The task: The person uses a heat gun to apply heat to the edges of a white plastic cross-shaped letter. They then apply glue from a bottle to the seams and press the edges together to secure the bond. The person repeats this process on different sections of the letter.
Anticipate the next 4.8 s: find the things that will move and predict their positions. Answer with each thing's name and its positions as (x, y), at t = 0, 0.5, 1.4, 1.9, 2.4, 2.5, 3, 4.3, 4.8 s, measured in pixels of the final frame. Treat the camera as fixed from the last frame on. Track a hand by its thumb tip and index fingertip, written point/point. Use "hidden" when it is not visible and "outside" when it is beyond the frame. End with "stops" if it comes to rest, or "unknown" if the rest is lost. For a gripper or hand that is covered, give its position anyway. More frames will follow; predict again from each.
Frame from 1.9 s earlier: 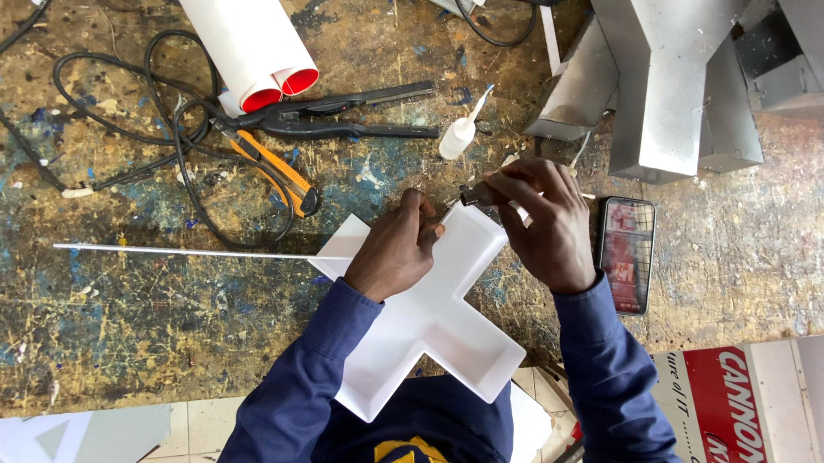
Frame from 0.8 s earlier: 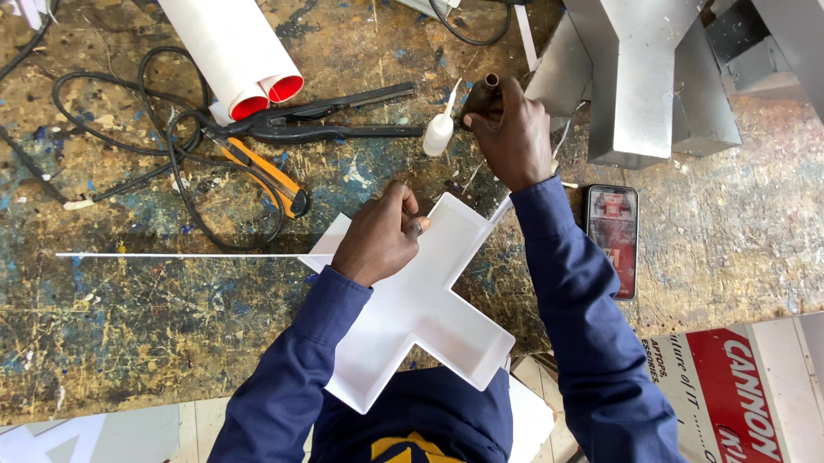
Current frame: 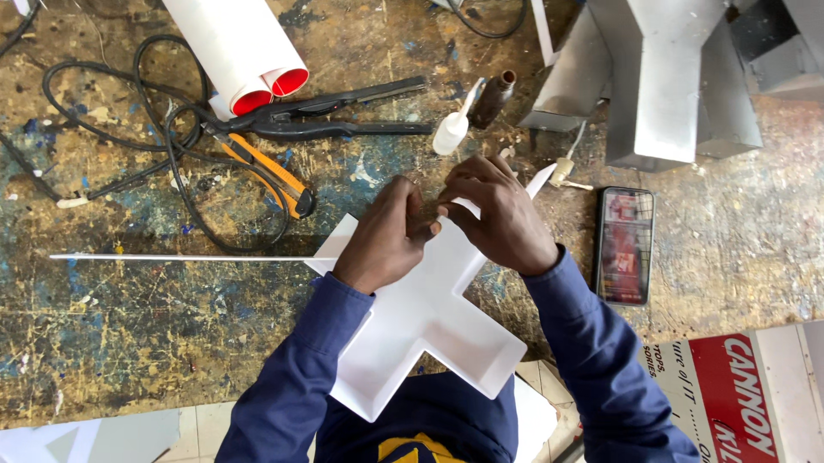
white plastic cross-shaped letter: (420, 306) (418, 301) (413, 301) (403, 271) (405, 262) (408, 269) (410, 303) (393, 252) (403, 288)
long white plastic strip: (196, 257) (194, 253) (187, 252) (190, 239) (192, 231) (190, 231) (189, 257) (197, 228) (181, 248)
left hand: (436, 226)/(417, 208) (433, 227)/(420, 209) (410, 250)/(411, 215) (424, 245)/(417, 210) (414, 245)/(407, 212) (410, 247)/(407, 217) (404, 261)/(398, 260) (363, 248)/(374, 248) (365, 267)/(375, 261)
right hand: (442, 206)/(443, 203) (441, 206)/(444, 206) (437, 210)/(446, 208) (433, 198)/(432, 192) (431, 196)/(428, 185) (433, 197)/(430, 188) (425, 213)/(419, 204) (430, 194)/(424, 196) (340, 170)/(323, 120)

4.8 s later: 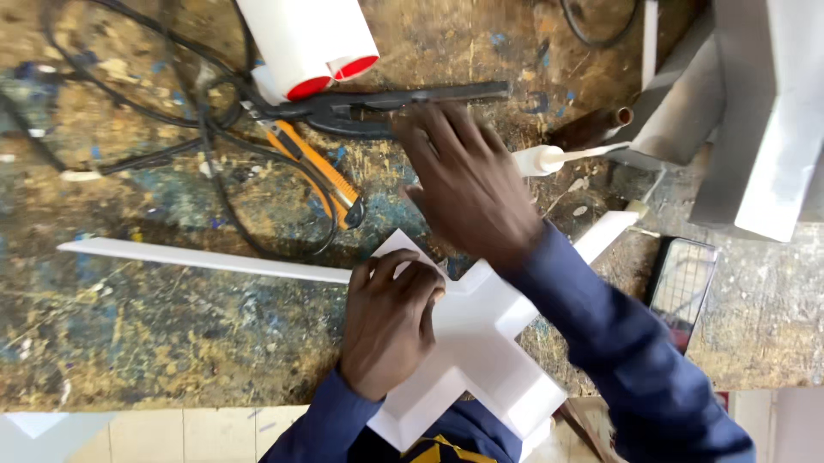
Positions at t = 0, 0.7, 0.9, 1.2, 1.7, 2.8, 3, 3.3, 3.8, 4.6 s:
white plastic cross-shaped letter: (460, 334) (456, 385) (455, 383) (449, 375) (437, 377) (442, 351) (445, 349) (451, 349) stops
black corded heating tongs: (358, 113) (636, 370) (593, 404) (566, 373) (556, 363) (538, 375) (536, 371) (534, 368) (533, 368) (549, 363)
long white plastic strip: (219, 261) (216, 279) (215, 276) (214, 271) (210, 268) (213, 263) (213, 263) (211, 261) (216, 261) (221, 259)
left hand: (418, 301)/(432, 300) (421, 299)/(431, 306) (420, 294)/(430, 304) (426, 297)/(437, 299) (429, 296)/(434, 294) (421, 313)/(453, 281) (427, 319)/(468, 279) (443, 320)/(461, 281) (443, 305)/(457, 285) (440, 305)/(455, 299)
right hand: (405, 188)/(400, 132) (512, 399)/(523, 323) (526, 411)/(543, 345) (514, 383)/(516, 333) (511, 376)/(511, 320) (487, 382)/(514, 330) (482, 377)/(509, 326) (484, 373)/(510, 324) (474, 369)/(499, 319) (476, 353)/(501, 307)

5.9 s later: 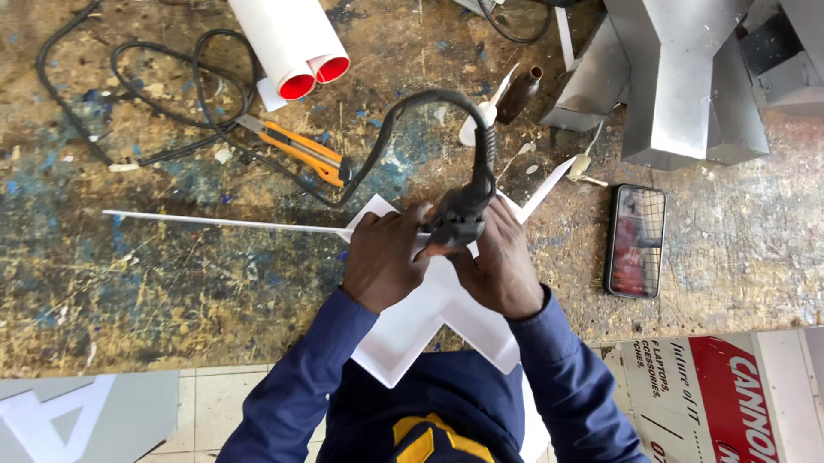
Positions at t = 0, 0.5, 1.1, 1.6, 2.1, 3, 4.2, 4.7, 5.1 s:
white plastic cross-shaped letter: (438, 288) (433, 292) (431, 291) (427, 288) (426, 287) (415, 262) (416, 265) (424, 275) (432, 286)
black corded heating tongs: (460, 216) (460, 219) (460, 221) (466, 217) (472, 227) (479, 244) (481, 247) (468, 222) (460, 221)
long white plastic strip: (234, 223) (225, 224) (220, 225) (204, 221) (227, 227) stops
left hand: (432, 252)/(427, 209) (400, 241)/(412, 222) (386, 237)/(396, 231) (302, 226)/(323, 221) (399, 237)/(414, 223) (388, 249)/(387, 240) (382, 249)/(389, 242) (385, 241)/(397, 233) (373, 242)/(402, 235)
right hand: (440, 242)/(450, 215) (430, 250)/(440, 239) (427, 250)/(437, 238) (431, 245)/(438, 238) (427, 248)/(436, 251) (432, 259)/(448, 216) (433, 259)/(443, 223) (424, 247)/(428, 242) (427, 243)/(433, 237)

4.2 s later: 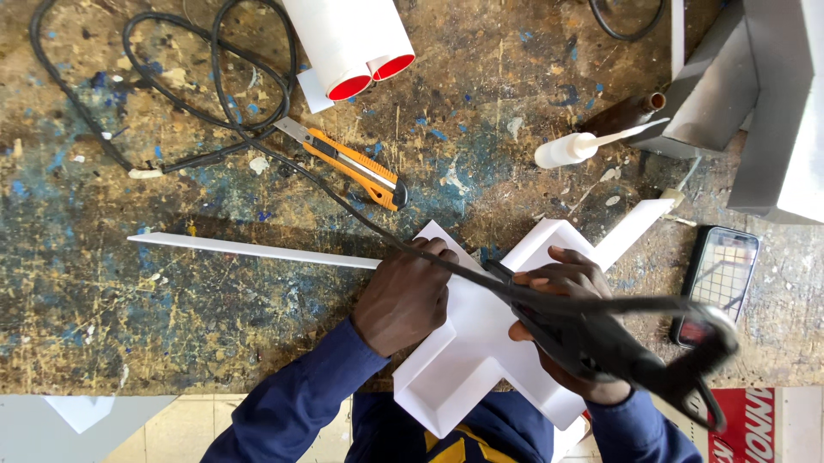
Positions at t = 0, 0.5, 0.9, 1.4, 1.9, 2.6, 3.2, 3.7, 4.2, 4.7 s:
white plastic cross-shaped letter: (484, 327) (495, 343) (498, 347) (500, 353) (497, 350) (495, 346) (497, 347) (509, 346) (514, 356) (514, 350)
black corded heating tongs: (574, 333) (565, 306) (562, 314) (567, 318) (563, 317) (564, 319) (563, 322) (553, 315) (549, 306) (546, 298)
long white plastic strip: (264, 251) (264, 255) (262, 254) (265, 251) (268, 232) (271, 211) (260, 233) (258, 308) (254, 326) (252, 263)
left hand: (437, 289)/(446, 283) (441, 280)/(456, 273) (424, 275)/(457, 269) (427, 278)/(456, 273) (425, 273)/(454, 270) (430, 266)/(462, 258) (444, 268)/(457, 264) (440, 283)/(451, 275) (427, 295)/(451, 289) (418, 277)/(445, 270)
right hand: (510, 332)/(527, 293) (507, 327)/(513, 322) (519, 337)/(524, 325) (520, 343)/(533, 326) (518, 341)/(533, 329) (521, 344)/(530, 329) (518, 349)/(529, 332) (519, 346)/(526, 322) (515, 337)/(521, 324) (509, 329)/(517, 311)

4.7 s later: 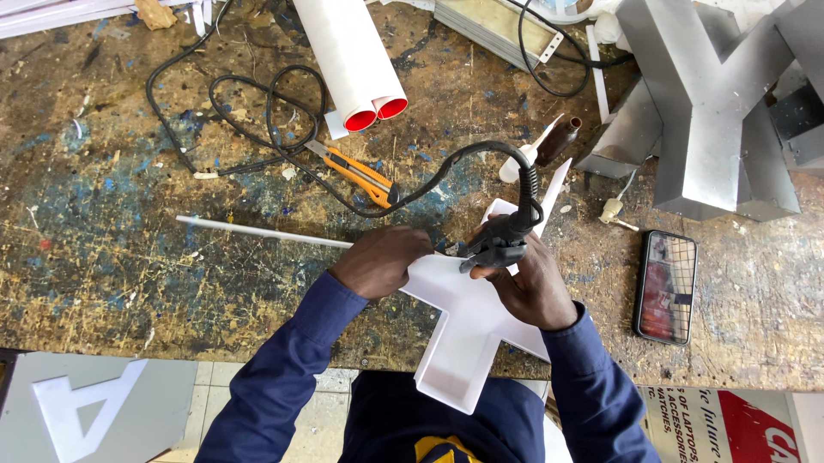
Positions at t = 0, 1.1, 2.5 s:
black corded heating tongs: (497, 244) (501, 246) (536, 254)
long white plastic strip: (276, 234) (294, 190) (296, 201)
right hand: (470, 271)/(476, 257) (474, 274)/(478, 266) (498, 282)/(492, 250)

